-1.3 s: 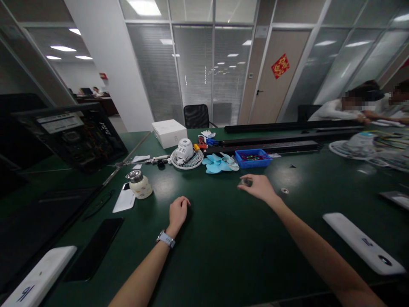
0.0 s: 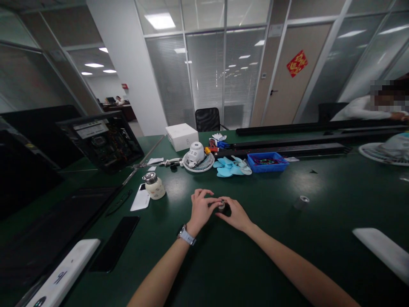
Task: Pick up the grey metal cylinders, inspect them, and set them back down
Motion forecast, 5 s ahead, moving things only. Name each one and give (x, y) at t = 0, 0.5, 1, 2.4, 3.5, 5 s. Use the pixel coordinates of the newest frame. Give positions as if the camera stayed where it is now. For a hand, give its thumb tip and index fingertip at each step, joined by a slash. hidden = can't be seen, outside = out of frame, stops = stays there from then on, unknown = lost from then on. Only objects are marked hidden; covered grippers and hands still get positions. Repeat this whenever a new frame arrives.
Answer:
grey metal cylinder: (221, 206) (221, 207) (220, 207) hidden (279, 185) (279, 185)
left hand: (219, 202)/(221, 200) (221, 203)/(222, 201) (210, 201)/(211, 200) (196, 199)/(199, 199) (184, 195)/(186, 195) (187, 196)/(188, 197)

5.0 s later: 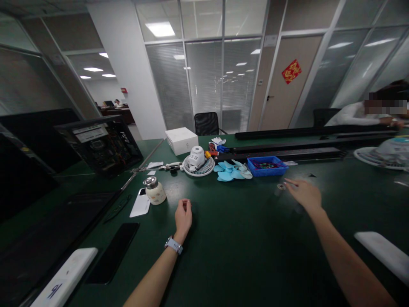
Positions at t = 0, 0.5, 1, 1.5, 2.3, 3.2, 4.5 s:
grey metal cylinder: (300, 207) (305, 206) (268, 202) (223, 213) (223, 213) (223, 215) (212, 206)
left hand: (189, 201)/(189, 202) (190, 201)/(190, 202) (191, 202)/(190, 202) (192, 205)/(192, 202) (224, 211)/(223, 207) (222, 209)/(224, 210) (215, 211)/(211, 203)
right hand: (287, 183)/(289, 181) (296, 207)/(305, 200) (263, 206)/(266, 198) (221, 220)/(220, 208) (221, 221)/(220, 210) (222, 222)/(220, 212) (233, 207)/(230, 204)

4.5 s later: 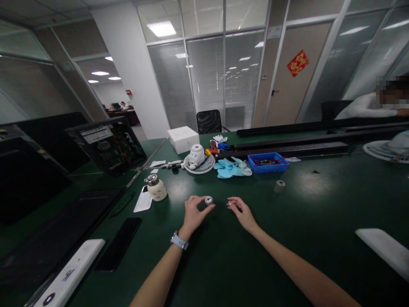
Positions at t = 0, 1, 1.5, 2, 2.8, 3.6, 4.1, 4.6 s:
grey metal cylinder: (208, 202) (154, 203) stops
left hand: (212, 206)/(209, 199) (160, 201)/(152, 201) (186, 200)/(177, 194) (207, 209)/(202, 208) (155, 196)/(149, 199) (155, 198)/(147, 197) (157, 197)/(142, 195) (199, 210)/(198, 204)
right hand: (229, 203)/(228, 200) (230, 204)/(227, 202) (229, 204)/(227, 203) (230, 204)/(227, 202) (229, 205)/(227, 203) (229, 205)/(227, 203) (251, 195)/(248, 192) (275, 187)/(282, 183)

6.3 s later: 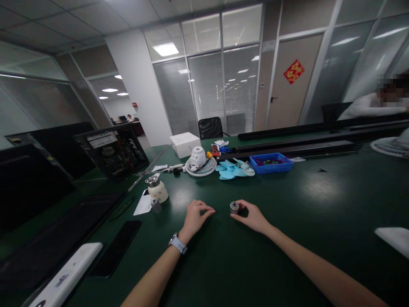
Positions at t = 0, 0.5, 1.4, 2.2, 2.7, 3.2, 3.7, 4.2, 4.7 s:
grey metal cylinder: (235, 209) (241, 202) (296, 189) stops
grey metal cylinder: (156, 206) (156, 206) (156, 206) (156, 206) (156, 206) (156, 206) (156, 206) (155, 206) (209, 209)
left hand: (213, 210)/(213, 210) (201, 203)/(204, 203) (189, 203)/(192, 202) (192, 203)/(194, 203) (192, 203)/(194, 203) (192, 203)/(194, 203) (190, 201)/(190, 200) (161, 203)/(152, 205) (215, 213)/(211, 206)
right hand: (233, 216)/(231, 207) (240, 204)/(239, 195) (249, 194)/(251, 183) (286, 180)/(284, 179) (300, 183)/(301, 182) (299, 183)/(300, 184) (235, 216)/(233, 215) (240, 214)/(237, 213) (240, 213)/(238, 213)

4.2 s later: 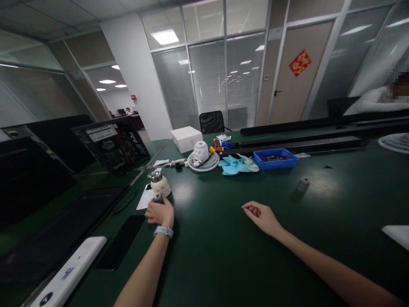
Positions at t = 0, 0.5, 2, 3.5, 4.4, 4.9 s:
grey metal cylinder: (158, 200) (214, 205) (218, 209) (165, 203) (156, 203) (156, 203)
tiny metal screw: hidden hidden (252, 204) (252, 204) (245, 206) (236, 223)
left hand: (164, 198)/(156, 200) (220, 209)/(215, 201) (224, 219)/(217, 203) (171, 199)/(162, 204) (199, 196)/(187, 190) (239, 225)/(235, 221)
right hand: (245, 210)/(242, 209) (245, 209)/(243, 208) (262, 191)/(255, 194) (262, 192)/(258, 201) (247, 209)/(244, 205) (236, 223)/(239, 225)

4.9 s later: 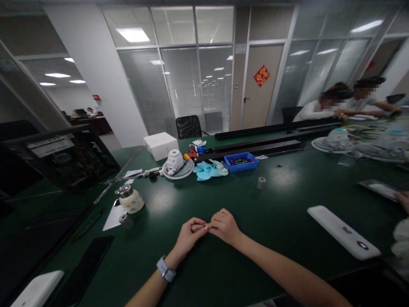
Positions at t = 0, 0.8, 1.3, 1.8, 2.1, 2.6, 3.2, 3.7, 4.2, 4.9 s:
grey metal cylinder: (261, 182) (261, 182) (261, 182) (261, 182) (261, 182) (228, 195) (204, 213) (204, 214) (202, 214) (166, 208)
left hand: (208, 228)/(206, 224) (144, 203)/(143, 202) (124, 214)/(123, 215) unknown
right hand: (208, 226)/(210, 227) (216, 215)/(216, 209) (219, 210)/(218, 205) (242, 190)/(241, 187) (259, 183)/(271, 177) (227, 196)/(230, 190) (205, 212)/(204, 204) (204, 210)/(202, 210) (219, 209)/(216, 208) (223, 201)/(218, 199)

